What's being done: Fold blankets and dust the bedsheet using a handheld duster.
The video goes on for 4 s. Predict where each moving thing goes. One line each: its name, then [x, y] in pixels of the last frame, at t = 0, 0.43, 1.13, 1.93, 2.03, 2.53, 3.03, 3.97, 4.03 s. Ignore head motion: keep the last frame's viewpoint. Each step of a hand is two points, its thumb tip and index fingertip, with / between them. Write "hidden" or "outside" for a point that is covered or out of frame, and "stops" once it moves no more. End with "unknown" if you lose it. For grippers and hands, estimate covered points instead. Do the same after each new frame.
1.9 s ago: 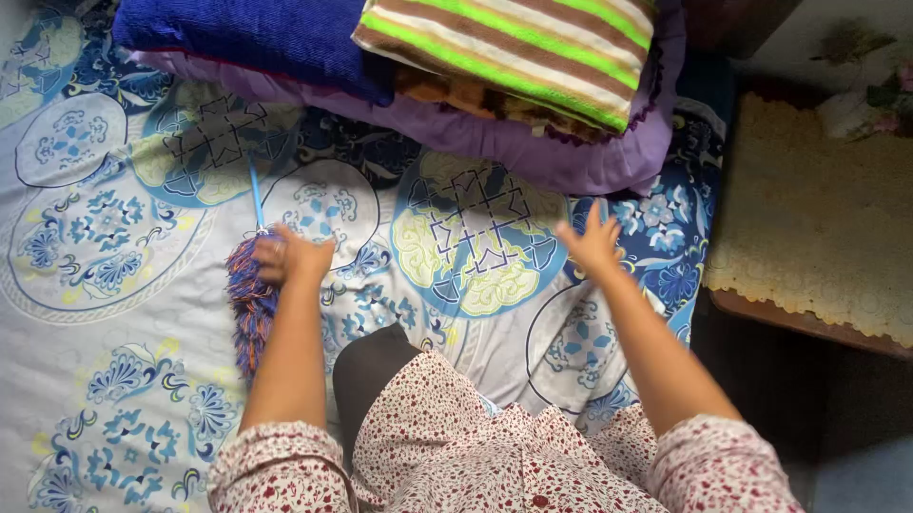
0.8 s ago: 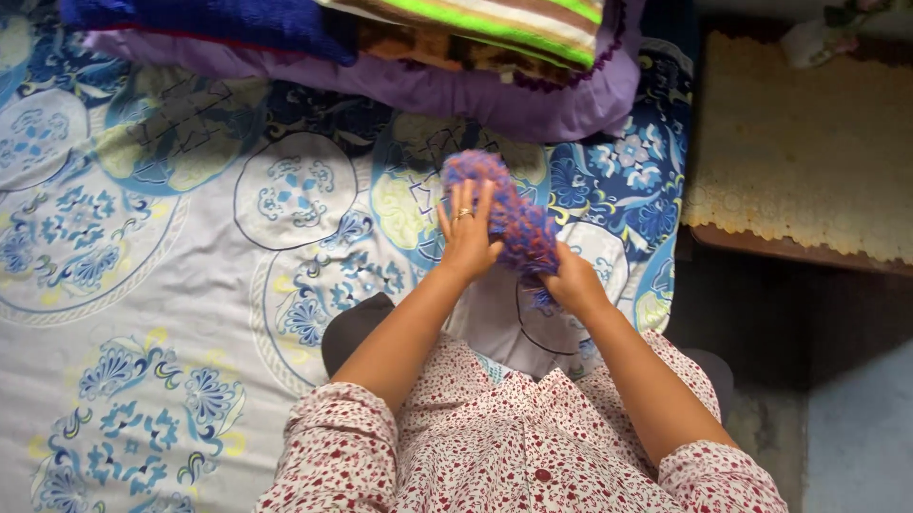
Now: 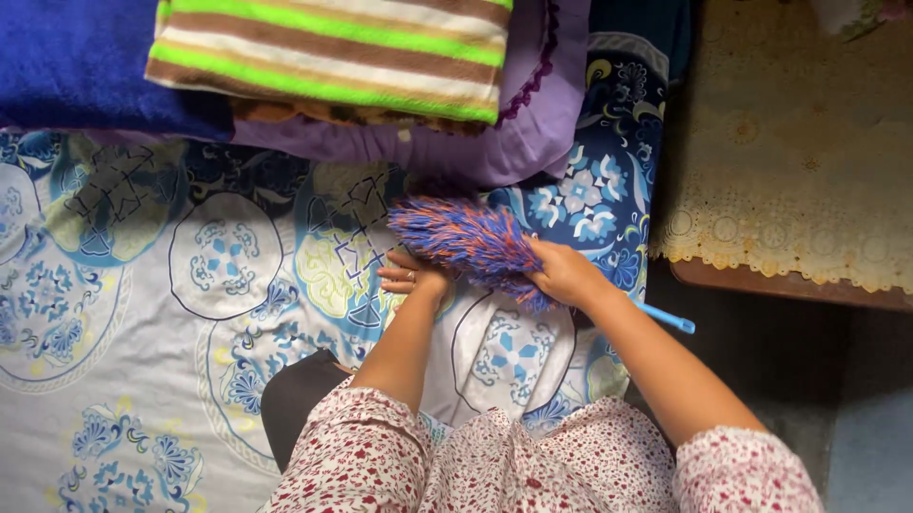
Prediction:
blue and orange fluffy duster: [482, 245] [456, 244] [483, 218] [477, 198] [474, 201] [422, 268] [379, 204] [333, 212] [330, 232]
left hand: [415, 257]/[385, 255] [434, 250]/[384, 264] [454, 235]/[392, 260] [443, 238]/[385, 255] [443, 243]/[383, 256] [354, 316]/[317, 376] [315, 326]/[318, 407] [334, 319]/[339, 396] [336, 319]/[344, 395]
right hand: [526, 267]/[517, 232] [508, 223]/[492, 189] [519, 215]/[507, 189] [514, 213]/[503, 193] [511, 213]/[502, 196] [448, 296]/[427, 270] [383, 240]/[363, 217] [328, 256]/[313, 239] [328, 274]/[309, 253]

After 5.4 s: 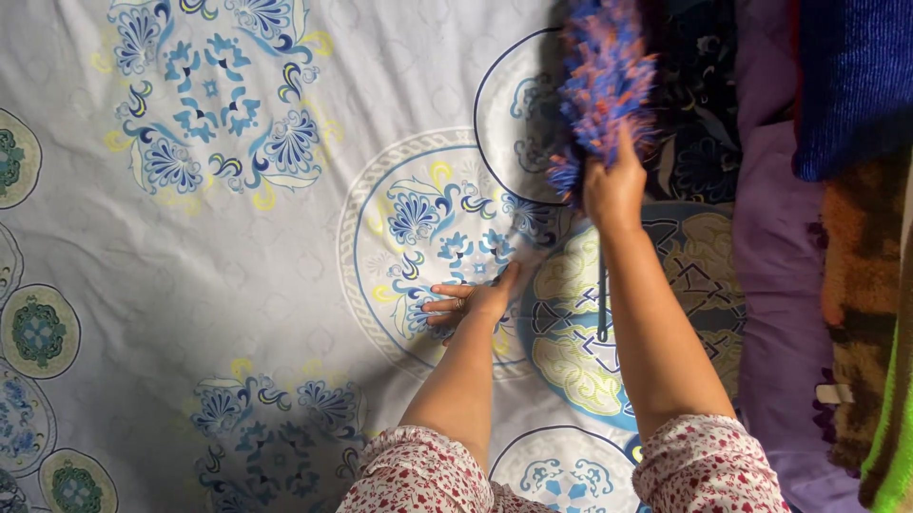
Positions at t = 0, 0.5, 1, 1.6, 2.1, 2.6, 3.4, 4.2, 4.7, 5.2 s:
blue and orange fluffy duster: [603, 97] [651, 51] [484, 108] [469, 185] [611, 180] [630, 243] [650, 329] [597, 352] [445, 412] [364, 438]
left hand: [519, 264]/[431, 290] [519, 266]/[431, 289] [516, 264]/[429, 291] [508, 268]/[432, 291] [514, 264]/[429, 290] [516, 264]/[430, 284] [501, 511]/[486, 448] outside outside outside/[354, 510]
right hand: [604, 156]/[626, 118] [651, 89]/[661, 48] [512, 165]/[510, 110] [504, 253]/[504, 207] [594, 251]/[605, 221] [606, 302]/[611, 275] [619, 372]/[628, 353] [576, 404]/[584, 380] [485, 455]/[480, 428] [406, 482]/[402, 448]

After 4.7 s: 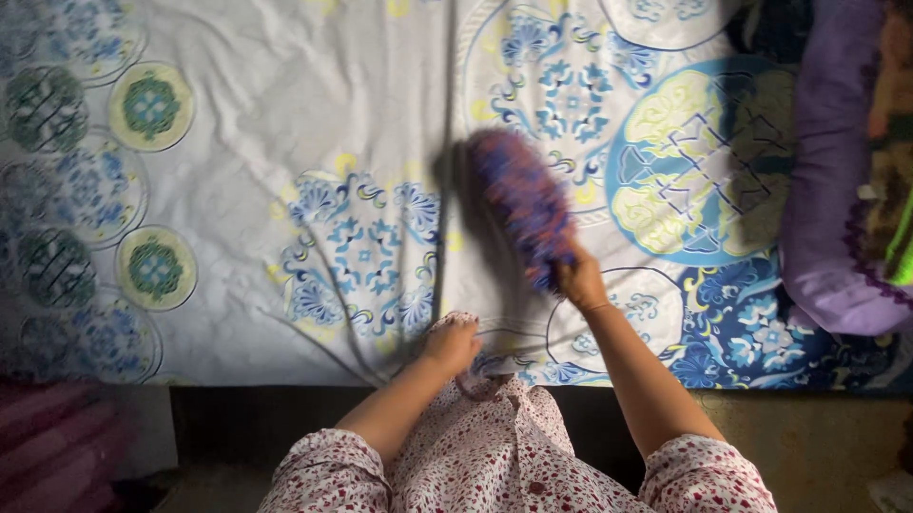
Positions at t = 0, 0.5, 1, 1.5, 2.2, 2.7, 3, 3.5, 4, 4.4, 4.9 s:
blue and orange fluffy duster: [528, 217] [446, 239] [517, 186] [449, 290] [390, 293] [414, 288] [416, 278] [421, 286] [433, 291] [440, 293] [451, 292]
left hand: [480, 341]/[474, 333] [427, 363]/[423, 311] [478, 377]/[476, 346] [422, 350]/[418, 353] [428, 321]/[410, 311] [448, 303]/[431, 296] [449, 296]/[436, 298] [457, 304]/[446, 305] [469, 306]/[459, 310] [477, 306]/[466, 308] [476, 298]/[466, 303]
right hand: [558, 256]/[558, 231] [482, 278]/[481, 251] [522, 233]/[533, 226] [498, 316]/[488, 292] [439, 336]/[425, 308] [583, 286]/[597, 282] [603, 277]/[621, 292] [614, 292]/[611, 299] [621, 303]/[626, 325] [647, 324]/[653, 341] [644, 331]/[649, 352]

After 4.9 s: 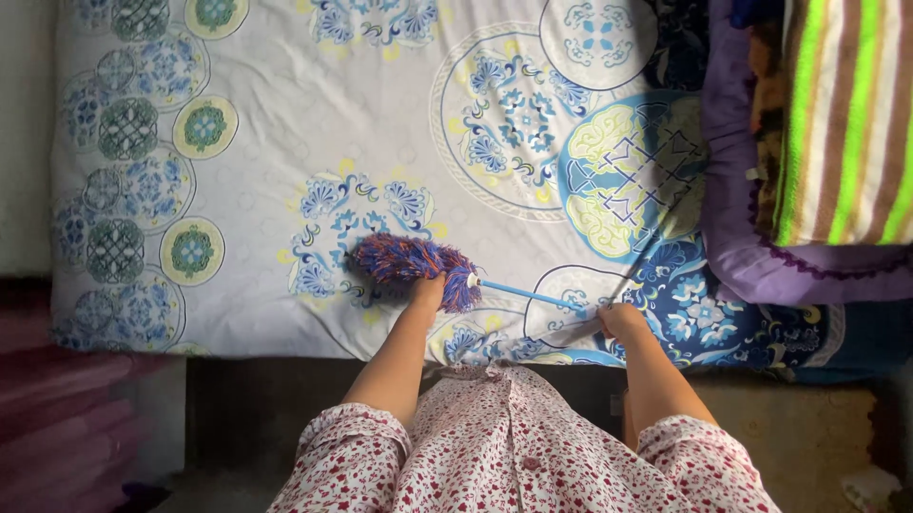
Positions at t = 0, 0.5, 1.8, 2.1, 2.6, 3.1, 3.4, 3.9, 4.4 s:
blue and orange fluffy duster: [424, 265] [447, 248] [520, 226] stops
left hand: [445, 272]/[439, 280] [454, 248]/[457, 251] [636, 316]/[629, 295] [647, 313]/[637, 295] [651, 313]/[650, 309] [672, 329]/[674, 327] stops
right hand: [596, 308]/[603, 327] [604, 322]/[607, 340] [730, 325]/[722, 337] [760, 307]/[754, 327] [772, 294]/[769, 317] [818, 313]/[869, 340] [838, 315]/[883, 334] [819, 304]/[848, 306] [798, 318]/[811, 331]

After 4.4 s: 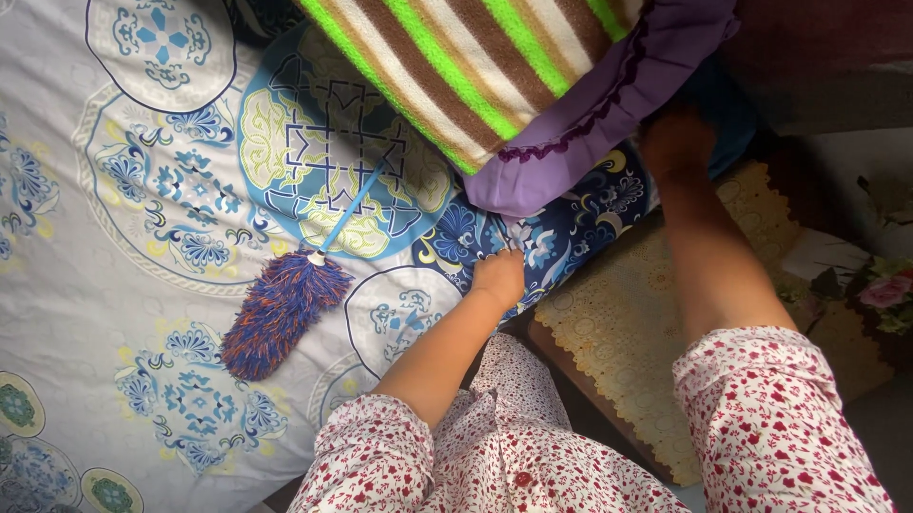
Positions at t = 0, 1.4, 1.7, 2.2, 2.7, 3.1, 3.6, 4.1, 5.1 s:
blue and orange fluffy duster: [291, 299] [262, 375] [198, 322] [404, 9] [313, 130] outside outside outside outside
left hand: [512, 275]/[514, 259] [324, 361]/[333, 346] [273, 409]/[248, 381] [391, 402]/[362, 355] [481, 332]/[456, 275] [515, 292]/[516, 265] [524, 298]/[532, 294] [502, 260]/[515, 267] [487, 222]/[497, 222]
right hand: [634, 151]/[656, 154] [341, 383]/[350, 362] [329, 404]/[343, 388] [459, 265]/[450, 255] [444, 254]/[442, 238] [489, 177]/[476, 185] [495, 192]/[491, 231] [419, 155]/[427, 186] [411, 95]/[401, 83]

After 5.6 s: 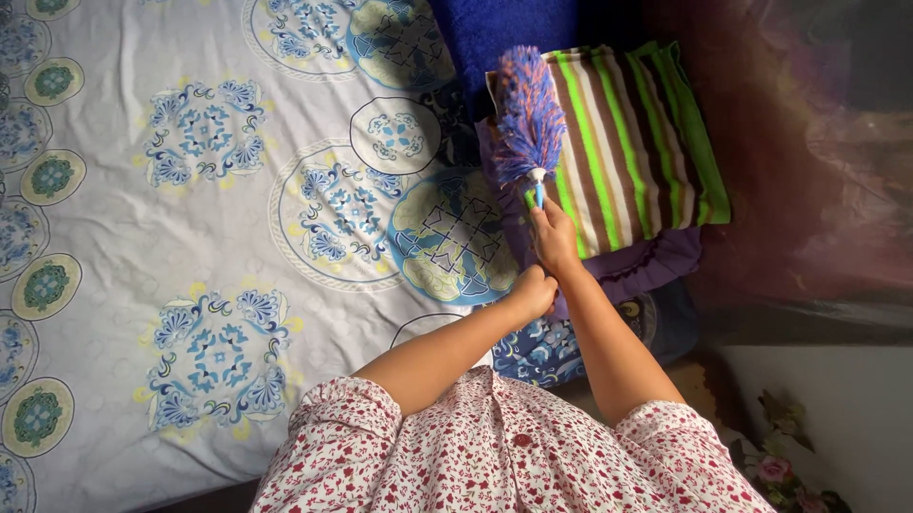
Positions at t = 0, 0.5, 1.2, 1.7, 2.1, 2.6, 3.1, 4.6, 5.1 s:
blue and orange fluffy duster: [529, 131] [576, 148] [619, 197] [571, 162] [597, 190] [617, 190] [515, 197] [576, 76] [527, 69]
left hand: [554, 279]/[553, 284] [550, 295]/[553, 297] [543, 318]/[541, 319] [535, 334]/[538, 334] [544, 321]/[538, 330] [540, 325]/[537, 329] [495, 345]/[501, 347] [569, 245]/[567, 249] [554, 232]/[551, 220]
right hand: [533, 207]/[527, 205] [549, 223]/[549, 219] [570, 254]/[572, 248] [538, 261]/[540, 247] [550, 255]/[551, 256] [564, 255]/[557, 261] [496, 262]/[492, 273] [568, 153]/[556, 161] [536, 130]/[534, 143]

